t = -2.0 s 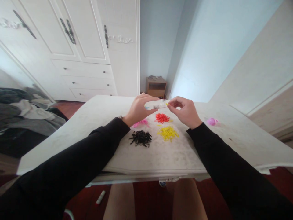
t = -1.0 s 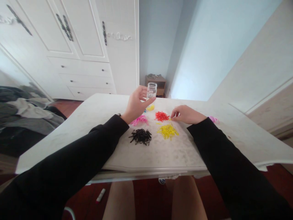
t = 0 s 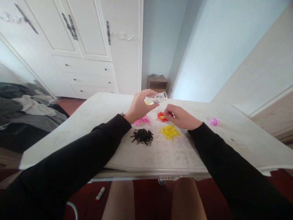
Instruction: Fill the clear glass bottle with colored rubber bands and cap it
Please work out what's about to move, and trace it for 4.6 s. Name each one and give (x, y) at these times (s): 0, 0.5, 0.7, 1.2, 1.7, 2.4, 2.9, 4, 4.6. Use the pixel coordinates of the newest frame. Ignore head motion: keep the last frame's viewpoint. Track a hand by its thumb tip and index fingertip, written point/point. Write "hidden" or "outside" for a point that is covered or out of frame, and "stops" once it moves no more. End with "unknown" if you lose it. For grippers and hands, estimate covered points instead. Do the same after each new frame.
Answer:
clear glass bottle: (156, 100) (157, 104) (158, 102) (157, 96) (158, 97) (159, 104) stops
yellow rubber band: (162, 117) (168, 104) (164, 103) hidden hidden hidden hidden hidden hidden
large bunch of yellow rubber bands: (169, 131) (169, 131) (169, 131) (169, 131) (170, 129) (173, 104) (173, 104) (171, 107) (170, 106)
left hand: (157, 104)/(157, 96) (158, 108)/(160, 101) (159, 107)/(160, 99) (159, 100)/(156, 94) (159, 102)/(157, 95) (161, 108)/(161, 100) (161, 110)/(163, 101) stops
right hand: (166, 116)/(167, 118) (169, 105)/(171, 107) (171, 102)/(170, 102) (168, 130)/(166, 127) (169, 133)/(168, 133) (170, 108)/(175, 106) (168, 108)/(173, 105) (167, 108)/(171, 108) (168, 107)/(176, 105)

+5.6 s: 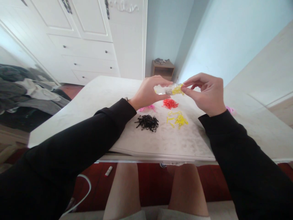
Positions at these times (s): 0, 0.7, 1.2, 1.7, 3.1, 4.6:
clear glass bottle: (167, 90) (168, 89) (169, 87) (165, 80) (165, 87) (164, 83)
large bunch of yellow rubber bands: (178, 90) (179, 91) (177, 88) (163, 93) (156, 90) (160, 95)
yellow rubber band: hidden hidden hidden (178, 107) (187, 85) hidden
left hand: (170, 96)/(172, 85) (170, 96)/(173, 84) (172, 93)/(172, 82) (170, 89)/(164, 76) (167, 94)/(168, 85) (169, 89)/(163, 80)
right hand: (178, 89)/(184, 86) (183, 88)/(186, 82) (188, 80)/(191, 78) (181, 108)/(180, 107) (185, 85)/(189, 85) (172, 115)/(174, 117)

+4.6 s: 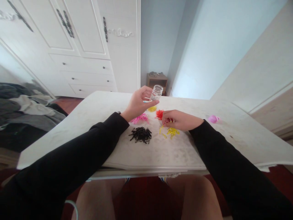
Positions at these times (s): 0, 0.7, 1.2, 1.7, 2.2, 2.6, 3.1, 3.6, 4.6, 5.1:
clear glass bottle: (155, 98) (156, 98) (156, 98) (156, 99) (157, 99) (157, 99) (156, 104) (153, 96) (155, 97) (156, 104)
large bunch of yellow rubber bands: (152, 109) (152, 109) (151, 109) (151, 110) (151, 111) (150, 110) (148, 104) (151, 108) (150, 108) (146, 103)
small pinch of yellow rubber bands: (162, 127) (159, 129) (157, 129) (168, 127) (167, 132) (162, 117) (164, 105) (156, 94) hidden hidden
bunch of yellow rubber bands: (173, 131) (173, 131) (173, 131) (173, 131) (173, 131) (173, 131) (173, 131) (173, 131) (173, 131) (171, 113)
left hand: (159, 103)/(154, 95) (159, 103)/(154, 96) (160, 104)/(155, 96) (159, 104)/(155, 96) (160, 105)/(155, 97) (159, 106)/(156, 97) (158, 108)/(159, 102) (157, 99)/(153, 94) (157, 102)/(153, 95) (156, 108)/(158, 101)
right hand: (164, 126)/(166, 128) (161, 128)/(161, 131) (157, 129)/(157, 131) (165, 130)/(166, 132) (166, 140)/(165, 137) (163, 119)/(166, 120) (166, 104)/(166, 107) (170, 104)/(172, 106) (174, 132)/(173, 132) (171, 115)/(174, 113)

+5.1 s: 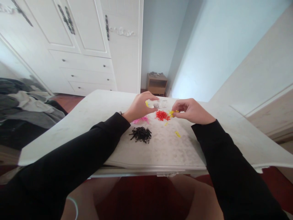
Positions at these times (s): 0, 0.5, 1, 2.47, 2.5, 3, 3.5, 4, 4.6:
large bunch of yellow rubber bands: (147, 104) (148, 106) (148, 106) (155, 112) (156, 112) (154, 113) (153, 115) (152, 115) (148, 107)
bunch of yellow rubber bands: (171, 114) (169, 107) (166, 107) hidden hidden hidden hidden hidden hidden
small pinch of yellow rubber bands: (178, 134) (178, 134) (178, 134) (178, 134) (178, 134) (178, 134) (178, 134) (176, 132) (170, 104)
left hand: (156, 109)/(158, 102) (158, 111)/(160, 104) (159, 111)/(160, 103) (160, 105)/(158, 99) (160, 104)/(158, 98) (160, 107)/(158, 100) (160, 109)/(159, 102) (160, 109)/(159, 102) (161, 111)/(160, 104)
right hand: (171, 116)/(174, 114) (168, 108)/(170, 108) (167, 106)/(167, 107) (175, 103)/(174, 102) (175, 103)/(174, 102) (172, 125)/(168, 124) (177, 128)/(176, 129) (179, 138)/(179, 135) (170, 106)/(172, 107)

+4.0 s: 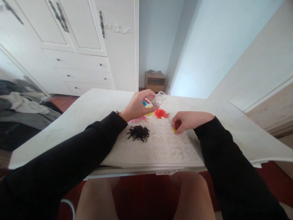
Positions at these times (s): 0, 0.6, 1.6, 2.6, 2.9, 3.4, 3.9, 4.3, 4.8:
clear glass bottle: (156, 102) (155, 104) (153, 97) (152, 99) (153, 103) (153, 102) (154, 103) (155, 105) (157, 105)
large bunch of yellow rubber bands: (150, 113) (146, 105) (151, 106) (143, 100) (144, 103) (145, 108) (147, 113) (148, 113) (154, 115)
small pinch of yellow rubber bands: (174, 130) (168, 101) hidden hidden hidden hidden hidden hidden hidden
bunch of red rubber bands: hidden hidden (161, 113) (164, 107) (165, 102) (163, 101) (163, 101) (164, 100) (158, 109)
left hand: (158, 107)/(156, 100) (158, 109)/(158, 102) (156, 99)/(151, 94) (153, 104)/(153, 97) (152, 107)/(153, 100) (156, 107)/(154, 101) (158, 106)/(156, 101) (160, 107)/(160, 105) (160, 107)/(157, 103)
right hand: (177, 135)/(178, 132) (168, 103)/(169, 104) (166, 109)/(165, 107) (163, 105)/(164, 105) (162, 102)/(168, 100) (162, 101)/(162, 100) (164, 101)/(163, 100) (166, 97)/(168, 97) (170, 95)/(167, 89)

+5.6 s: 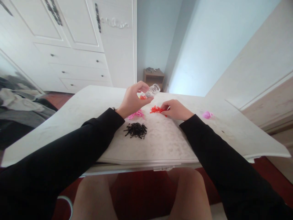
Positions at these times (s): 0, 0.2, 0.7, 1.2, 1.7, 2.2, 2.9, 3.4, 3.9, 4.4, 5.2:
clear glass bottle: (150, 94) (148, 96) (150, 101) (150, 100) (150, 99) (150, 99) (146, 91) (146, 96) (148, 98) (149, 99) (151, 95)
bunch of red rubber bands: (161, 110) (161, 106) (162, 100) (160, 101) (159, 100) (158, 100) hidden hidden hidden hidden hidden
bunch of red rubber bands: hidden hidden (156, 110) (156, 110) (156, 110) (156, 110) (155, 108) (164, 96) (158, 98) (157, 98) (155, 92)
left hand: (152, 98)/(148, 92) (151, 100)/(149, 94) (152, 106)/(153, 100) (155, 105)/(153, 99) (155, 104)/(153, 98) (155, 103)/(153, 97) (149, 88)/(144, 88) (151, 101)/(148, 94) (152, 103)/(151, 97) (154, 103)/(152, 97) (155, 97)/(152, 93)
right hand: (163, 113)/(162, 113) (163, 108)/(163, 108) (158, 103)/(164, 102) (160, 101)/(162, 101) (162, 98)/(162, 100) (166, 97)/(163, 95) (156, 111)/(154, 111) (160, 98)/(163, 97) (159, 98)/(159, 99) (160, 97)/(165, 98) (167, 93)/(165, 94)

